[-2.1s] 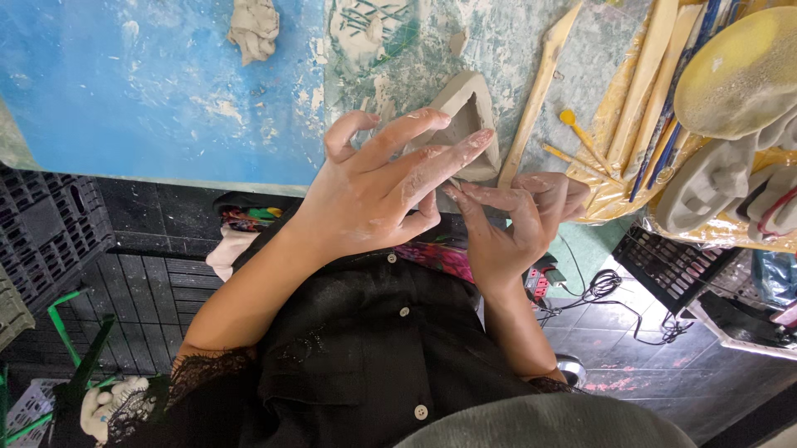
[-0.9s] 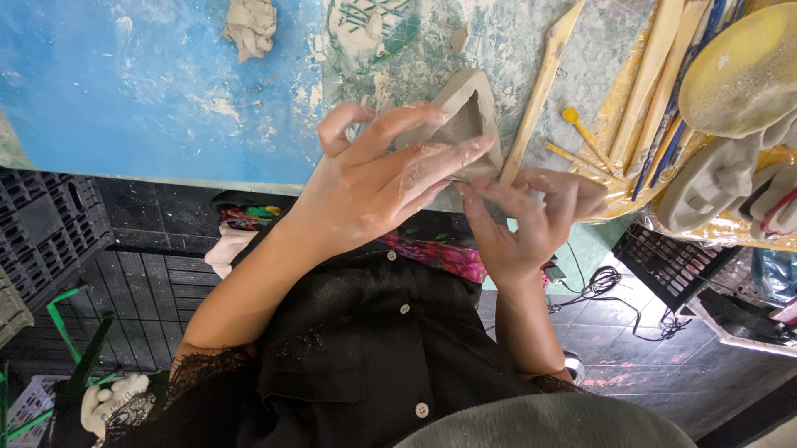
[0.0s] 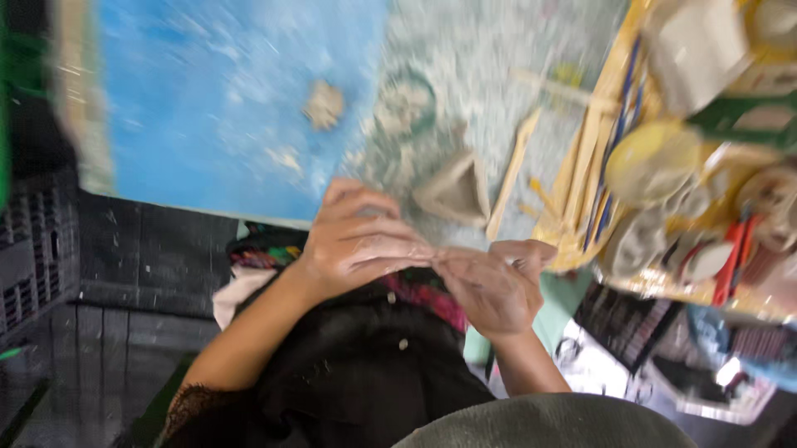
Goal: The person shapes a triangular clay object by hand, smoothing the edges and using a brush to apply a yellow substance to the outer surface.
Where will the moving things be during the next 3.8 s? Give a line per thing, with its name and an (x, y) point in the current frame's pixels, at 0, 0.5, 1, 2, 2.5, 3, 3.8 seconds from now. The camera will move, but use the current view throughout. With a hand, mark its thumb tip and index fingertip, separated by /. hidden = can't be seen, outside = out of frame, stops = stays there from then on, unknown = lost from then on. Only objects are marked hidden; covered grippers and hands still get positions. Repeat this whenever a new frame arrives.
left hand: (422, 264)/(419, 246) (399, 275)/(387, 262) (372, 231)/(349, 209) (377, 240)/(357, 220) (376, 235)/(362, 215) (385, 235)/(380, 216) (416, 249)/(401, 234)

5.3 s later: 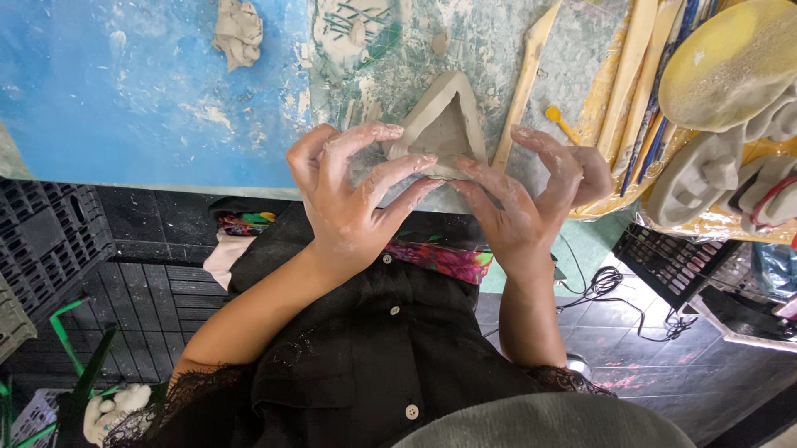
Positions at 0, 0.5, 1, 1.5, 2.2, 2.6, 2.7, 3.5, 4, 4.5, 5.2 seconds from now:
triangular gray clay pot: (441, 132) (445, 128) (448, 130) (447, 128) (441, 131) (461, 131) (461, 129) (444, 196) (463, 216) (429, 216) (432, 184)
left hand: (435, 178)/(425, 156) (433, 183)/(430, 162) (429, 177)/(443, 154) (435, 176)/(442, 154) (444, 182)/(454, 132) (441, 173)/(452, 88) (441, 172)/(454, 76) (431, 247)/(435, 72) (398, 249)/(415, 70) (392, 282)/(464, 121) (409, 257)/(440, 104)
right hand: (452, 185)/(469, 162) (454, 183)/(466, 165) (457, 184)/(468, 163) (461, 184)/(469, 163) (456, 191)/(467, 157) (471, 181)/(502, 147) (495, 189)/(514, 144) (445, 260)/(542, 165) (393, 257)/(639, 153) (395, 289)/(605, 145) (456, 299)/(459, 200)

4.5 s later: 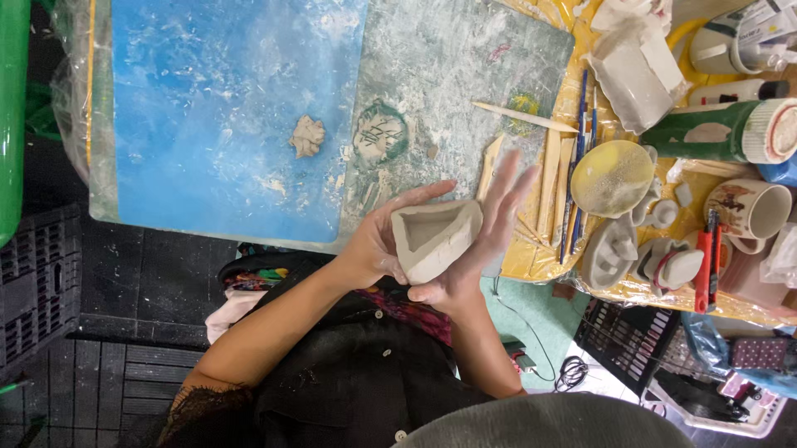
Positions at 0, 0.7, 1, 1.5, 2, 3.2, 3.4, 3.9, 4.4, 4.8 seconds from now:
triangular gray clay pot: (435, 236) (427, 222) (425, 221) (404, 203) (417, 200) (418, 204) (419, 204) (420, 210) stops
small yellow sponge-tipped brush: (511, 199) (511, 199) (511, 199) (511, 199) (540, 246) (462, 215) (463, 222) (469, 217) stops
left hand: (406, 291)/(447, 184) (414, 276)/(429, 174) (413, 273)/(421, 172) (372, 239)/(411, 160) (396, 239)/(422, 157) (404, 250)/(424, 162) (400, 248)/(424, 159) (404, 248)/(427, 167) (405, 265)/(428, 171) (406, 268)/(427, 171)
right hand: (411, 292)/(535, 191) (450, 307)/(446, 237) (452, 307)/(441, 237) (519, 220)/(531, 218) (527, 216)/(537, 219) (473, 233)/(486, 231) (466, 235)/(479, 233) (475, 231)/(484, 230) (480, 232)/(489, 232) (486, 231)/(493, 233)

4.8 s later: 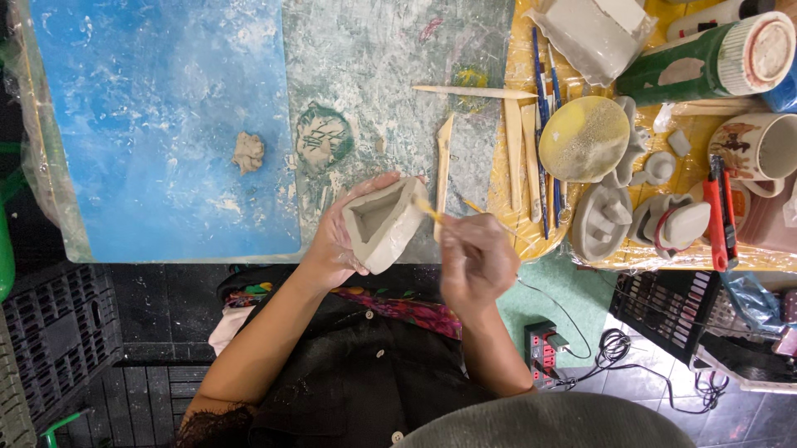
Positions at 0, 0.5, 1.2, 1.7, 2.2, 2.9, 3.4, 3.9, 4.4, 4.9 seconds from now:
small yellow sponge-tipped brush: (436, 215) (433, 216) (441, 223) (426, 234) (411, 261) (403, 270) (439, 249) (443, 221) (438, 233) (410, 271)
left hand: (370, 278)/(394, 175) (374, 276)/(397, 174) (371, 282)/(396, 177) (367, 286)/(398, 181) (365, 282)/(396, 178) (372, 282)/(398, 178) (371, 282)/(400, 178) (376, 287)/(400, 183) (377, 287)/(397, 191) (375, 290)/(403, 186)
right hand: (457, 229)/(463, 230) (448, 230)/(453, 229) (452, 244)/(455, 243) (438, 240)/(448, 245) (422, 269)/(430, 270) (423, 271)/(433, 280) (451, 274)/(455, 273) (458, 244)/(463, 237) (454, 248)/(459, 247) (435, 277)/(443, 285)

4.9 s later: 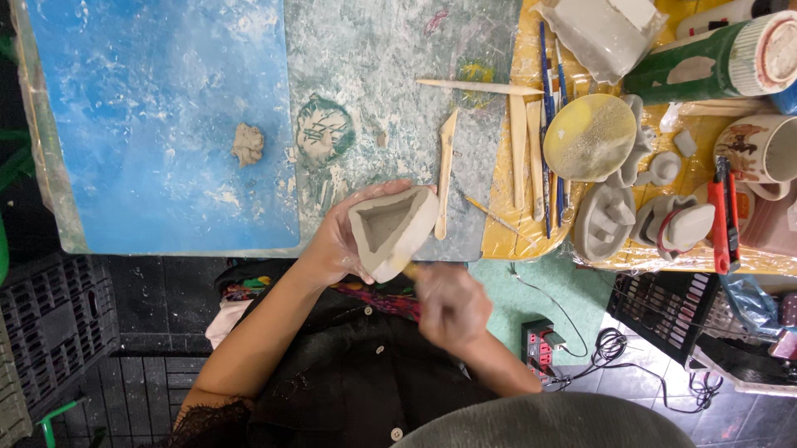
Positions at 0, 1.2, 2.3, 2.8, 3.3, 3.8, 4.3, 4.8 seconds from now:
small yellow sponge-tipped brush: (410, 269) (430, 236) (427, 255) (409, 290) (430, 246) (442, 249) (424, 246) (431, 245)
right hand: (435, 275)/(443, 283) (441, 248)/(447, 245) (444, 263)/(453, 264) (421, 291)/(431, 299) (443, 259)/(451, 253) (453, 263)/(465, 251) (429, 257)/(438, 244) (440, 256)/(452, 248)

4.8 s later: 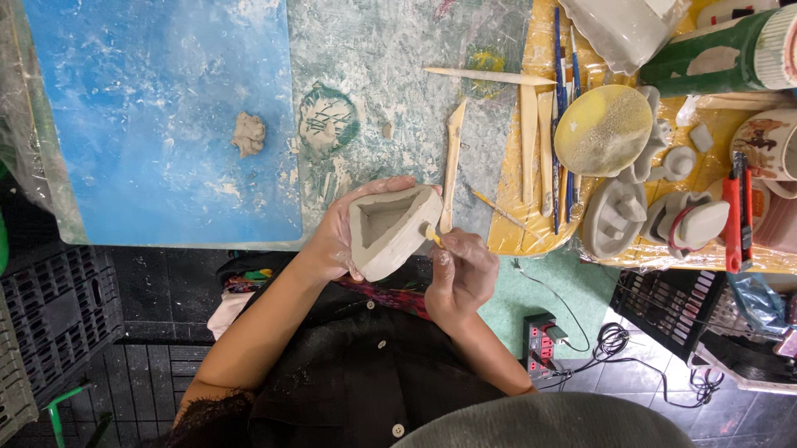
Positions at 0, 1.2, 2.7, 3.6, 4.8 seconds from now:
triangular gray clay pot: (392, 230) (393, 229) (386, 237) (390, 238) (388, 256)
small yellow sponge-tipped brush: (436, 239) (438, 232) (424, 281) (426, 258) (456, 242)
left hand: (365, 285)/(409, 182) (371, 289)/(408, 179) (383, 286)/(395, 202) (384, 283)/(400, 205) (377, 302)/(399, 215)
right hand: (445, 251)/(458, 242) (451, 244)/(460, 242) (440, 276)/(454, 280) (444, 255)/(455, 260) (477, 259)/(483, 256)

